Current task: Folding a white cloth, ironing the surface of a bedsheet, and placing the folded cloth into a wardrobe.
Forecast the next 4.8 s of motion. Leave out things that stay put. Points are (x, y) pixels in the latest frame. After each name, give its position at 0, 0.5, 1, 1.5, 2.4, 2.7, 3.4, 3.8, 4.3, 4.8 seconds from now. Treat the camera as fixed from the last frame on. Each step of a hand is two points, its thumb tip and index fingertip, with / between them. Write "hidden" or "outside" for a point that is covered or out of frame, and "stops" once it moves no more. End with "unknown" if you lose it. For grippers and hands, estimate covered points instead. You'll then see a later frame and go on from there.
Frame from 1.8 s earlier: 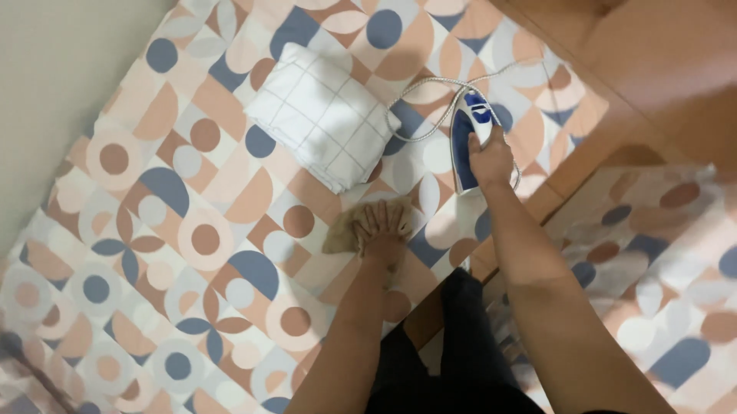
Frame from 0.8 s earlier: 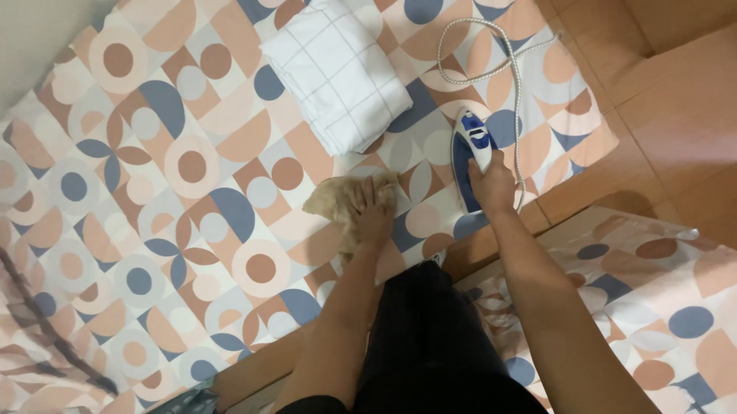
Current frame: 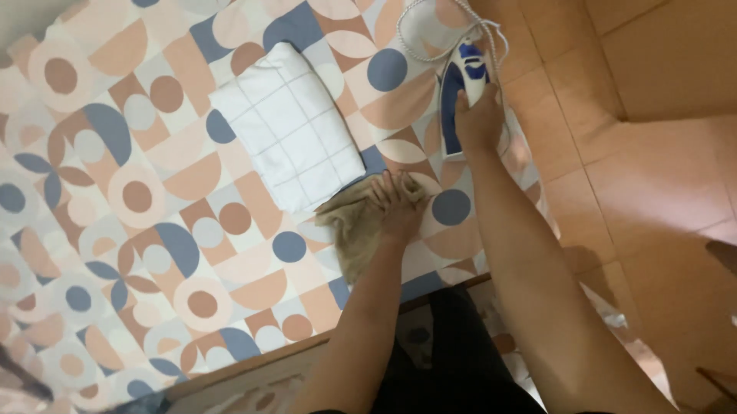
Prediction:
blue and white iron: (464, 99) (468, 71) (472, 184) (401, 265) (498, 208) (421, 263) (391, 265) (397, 236) (396, 191) (397, 204)
beige rag: (365, 219) (365, 220) (355, 232) (333, 259) (328, 274) (326, 276) (326, 273) (332, 271) (323, 277) (330, 271)
left hand: (429, 197)/(400, 171) (429, 198)/(398, 172) (397, 242)/(383, 212) (370, 275)/(347, 251) (374, 270)/(343, 257) (371, 275)/(349, 258) (364, 292)/(343, 265) (372, 315)/(361, 284) (369, 316)/(347, 272) (372, 310)/(359, 284)
right hand: (461, 93)/(485, 90) (466, 62)/(484, 52) (474, 183)/(495, 175) (396, 279)/(413, 266) (496, 211)/(509, 197) (422, 282)/(425, 255) (384, 271)/(390, 265) (391, 239)/(400, 238) (387, 189)/(400, 185) (388, 203)/(401, 198)

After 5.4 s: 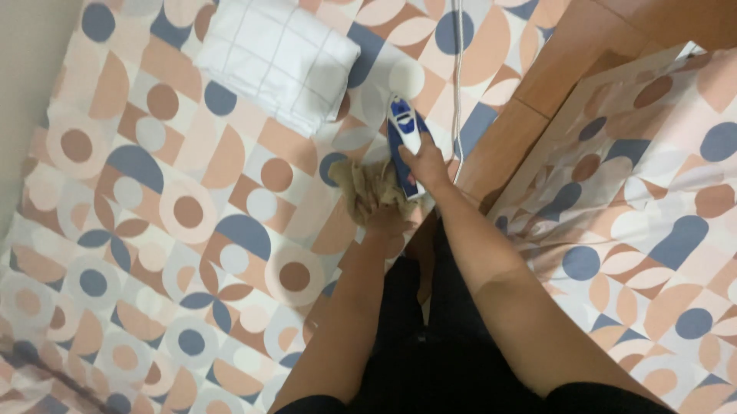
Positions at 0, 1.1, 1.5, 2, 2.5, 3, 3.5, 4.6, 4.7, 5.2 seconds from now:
blue and white iron: (409, 145) (381, 52) (384, 86) (386, 194) (366, 237) (365, 234) (363, 234) (361, 235) (353, 246) (294, 320)
beige rag: (371, 189) (372, 191) (373, 189) (338, 215) (320, 228) (318, 224) (316, 226) (316, 222) (314, 228) (277, 317)
left hand: (416, 226)/(397, 193) (416, 223)/(392, 197) (417, 225)/(394, 193) (359, 240)/(342, 219) (358, 273)/(326, 229) (358, 268)/(323, 226) (356, 269)/(322, 226) (357, 264)/(318, 224) (352, 259)/(323, 233) (298, 338)/(279, 321)
right hand: (399, 149)/(410, 143) (368, 44)/(380, 46) (372, 80)/(385, 73) (382, 195)/(390, 188) (361, 243)/(369, 229) (357, 243)/(367, 234) (355, 245)/(366, 237) (356, 244)/(369, 213) (347, 254)/(357, 223) (288, 331)/(291, 299)

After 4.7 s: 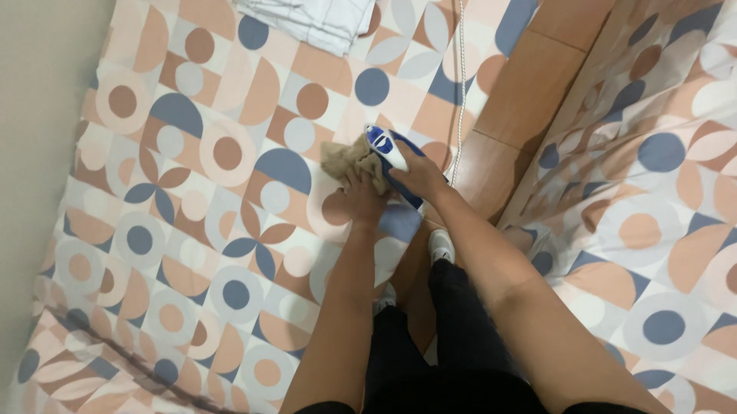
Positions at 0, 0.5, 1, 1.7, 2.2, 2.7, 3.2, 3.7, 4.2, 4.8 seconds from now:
blue and white iron: (397, 162) (341, 255) (378, 216) (409, 167) (332, 270) (287, 360) (253, 347) (233, 370) outside (308, 334)
beige rag: (354, 162) (322, 268) (323, 266) (326, 264) (318, 287) (274, 373) (268, 401) outside outside (270, 384)
left hand: (396, 193)/(363, 168) (345, 291)/(324, 273) (361, 303)/(325, 276) (362, 297)/(337, 276) (335, 311)/(320, 288) (289, 395)/(274, 382) (292, 408)/(264, 407) outside outside (291, 390)/(264, 384)
right hand: (392, 171)/(400, 137) (336, 267)/(336, 233) (379, 224)/(392, 197) (409, 163)/(413, 143) (340, 278)/(326, 247) (294, 376)/(276, 345) (259, 353)/(248, 326) (232, 374)/(220, 350) outside (316, 343)/(316, 321)

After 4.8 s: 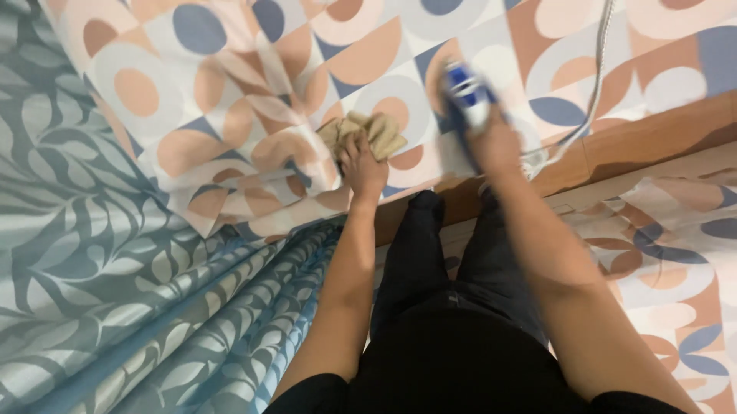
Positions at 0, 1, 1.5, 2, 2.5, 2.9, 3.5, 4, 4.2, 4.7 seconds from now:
blue and white iron: (471, 113) (733, 48) outside outside outside outside outside outside outside outside
beige rag: (364, 136) (582, 62) outside outside outside outside outside outside (529, 3) outside
left hand: (385, 157)/(362, 130) (607, 83)/(593, 66) outside (630, 28)/(612, 6) outside outside outside outside outside outside
right hand: (473, 128)/(494, 106) (730, 61)/outside outside outside outside outside outside outside outside outside

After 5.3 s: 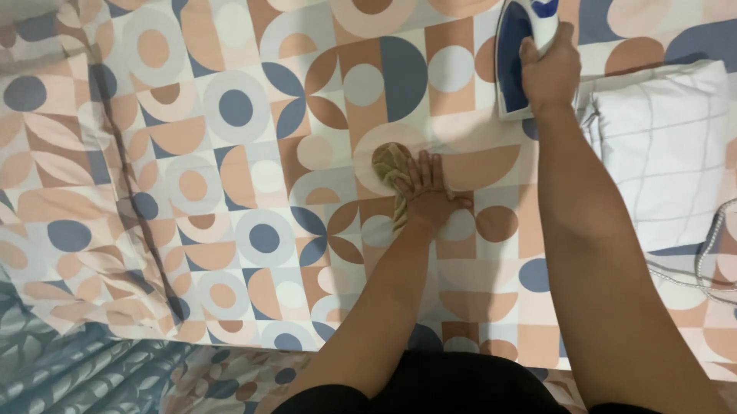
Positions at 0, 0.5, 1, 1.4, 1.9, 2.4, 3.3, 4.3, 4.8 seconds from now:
blue and white iron: (524, 51) (522, 152) (492, 275) (421, 287) (571, 340) (450, 324) (553, 335) (399, 284) (395, 237)
beige rag: (398, 176) (400, 179) (382, 233) (374, 275) (373, 275) (373, 275) (373, 277) (330, 288) (327, 273)
left hand: (471, 204)/(433, 156) (475, 210)/(434, 157) (411, 255)/(412, 231) (408, 315)/(395, 270) (409, 315)/(396, 263) (410, 314)/(395, 263) (409, 314)/(393, 262) (374, 297)/(336, 276) (375, 293)/(326, 255)
right hand: (528, 44)/(553, 27) (520, 154)/(546, 144) (487, 288)/(504, 274) (411, 305)/(428, 291) (567, 347)/(581, 346) (440, 346)/(460, 326) (550, 341)/(559, 342) (395, 300)/(410, 291) (388, 244)/(402, 242)

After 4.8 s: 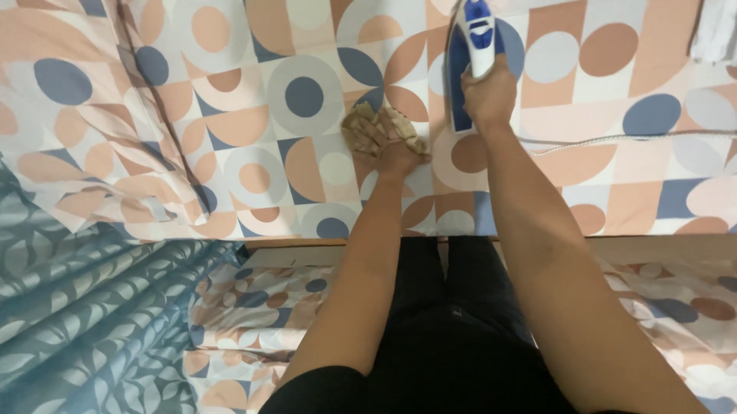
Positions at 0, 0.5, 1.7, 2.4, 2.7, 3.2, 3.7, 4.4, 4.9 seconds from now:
blue and white iron: (474, 60) (467, 12) (529, 27) (445, 133) (378, 137) (381, 50) (402, 69) (393, 103) (450, 134)
beige rag: (378, 131) (375, 127) (377, 128) (352, 142) (295, 138) (295, 132) stops
left hand: (433, 157)/(374, 111) (431, 149)/(373, 104) (431, 147)/(371, 105) (364, 151)/(346, 126) (344, 171)/(303, 123) (351, 155)/(302, 113) stops
right hand: (465, 71)/(483, 68) outside outside/(541, 14) (437, 151)/(447, 146) (366, 157)/(377, 150) (375, 30)/(383, 36) (398, 78)/(404, 80) (386, 99)/(395, 98) (444, 145)/(449, 145)

